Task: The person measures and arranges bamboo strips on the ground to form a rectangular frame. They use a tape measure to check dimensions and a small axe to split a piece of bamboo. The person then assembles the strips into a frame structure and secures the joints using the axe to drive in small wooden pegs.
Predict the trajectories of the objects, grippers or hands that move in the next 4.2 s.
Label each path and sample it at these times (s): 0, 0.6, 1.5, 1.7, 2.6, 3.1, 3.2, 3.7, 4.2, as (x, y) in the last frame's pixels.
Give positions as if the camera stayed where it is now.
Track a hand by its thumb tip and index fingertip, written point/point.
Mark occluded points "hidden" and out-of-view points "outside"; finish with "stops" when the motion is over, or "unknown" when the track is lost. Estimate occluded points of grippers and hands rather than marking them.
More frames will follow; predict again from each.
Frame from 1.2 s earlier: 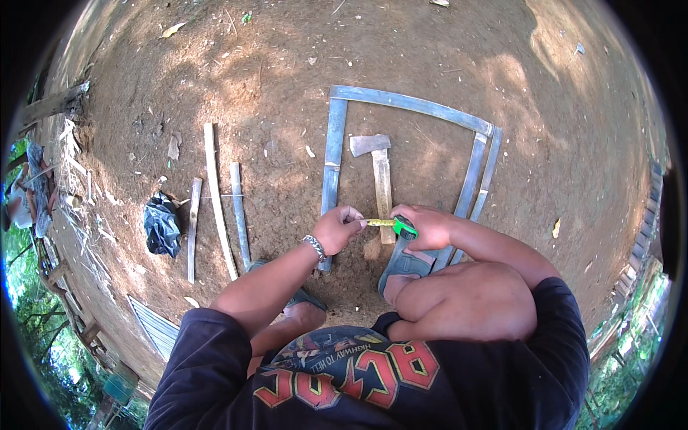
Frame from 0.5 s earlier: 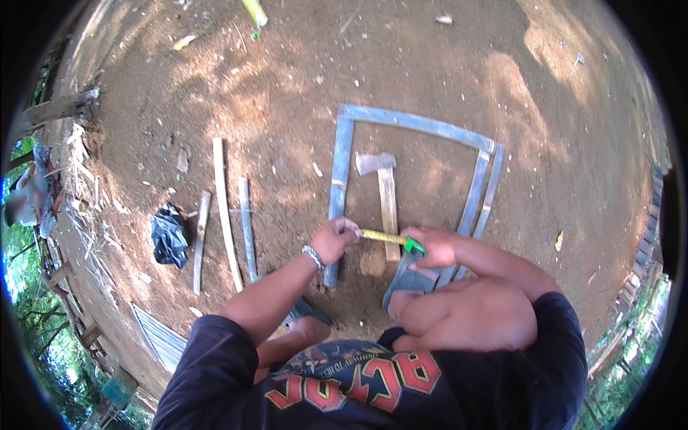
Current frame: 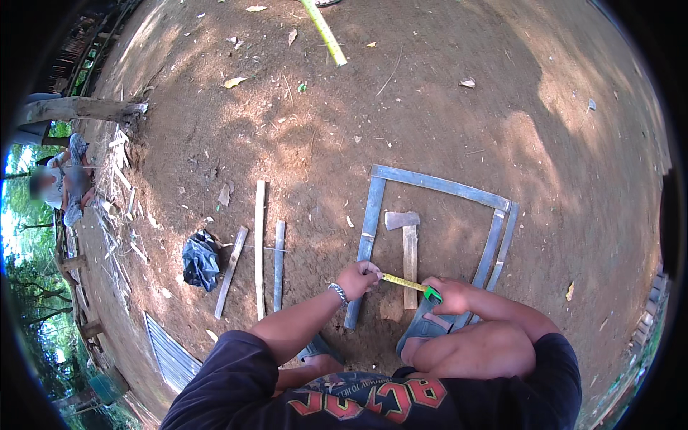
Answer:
green and black tape measure: (432, 295) (430, 292) (422, 289) (423, 290) (318, 253) (308, 260) stops
left hand: (380, 275)/(378, 276) (382, 273)/(381, 273) (408, 290)/(410, 284) (414, 294)/(415, 288) (325, 252)/(315, 248) (303, 265)/(297, 252) (290, 282)/(292, 269) (263, 309)/(257, 304) (291, 304)/(284, 297)
right hand: (433, 313)/(426, 284) (430, 312)/(423, 282) (420, 306)/(414, 274) (420, 308)/(415, 276) (450, 293)/(444, 288) (463, 283)/(458, 280) (467, 279)/(463, 275) (481, 236)/(483, 225) (351, 268)/(349, 257)

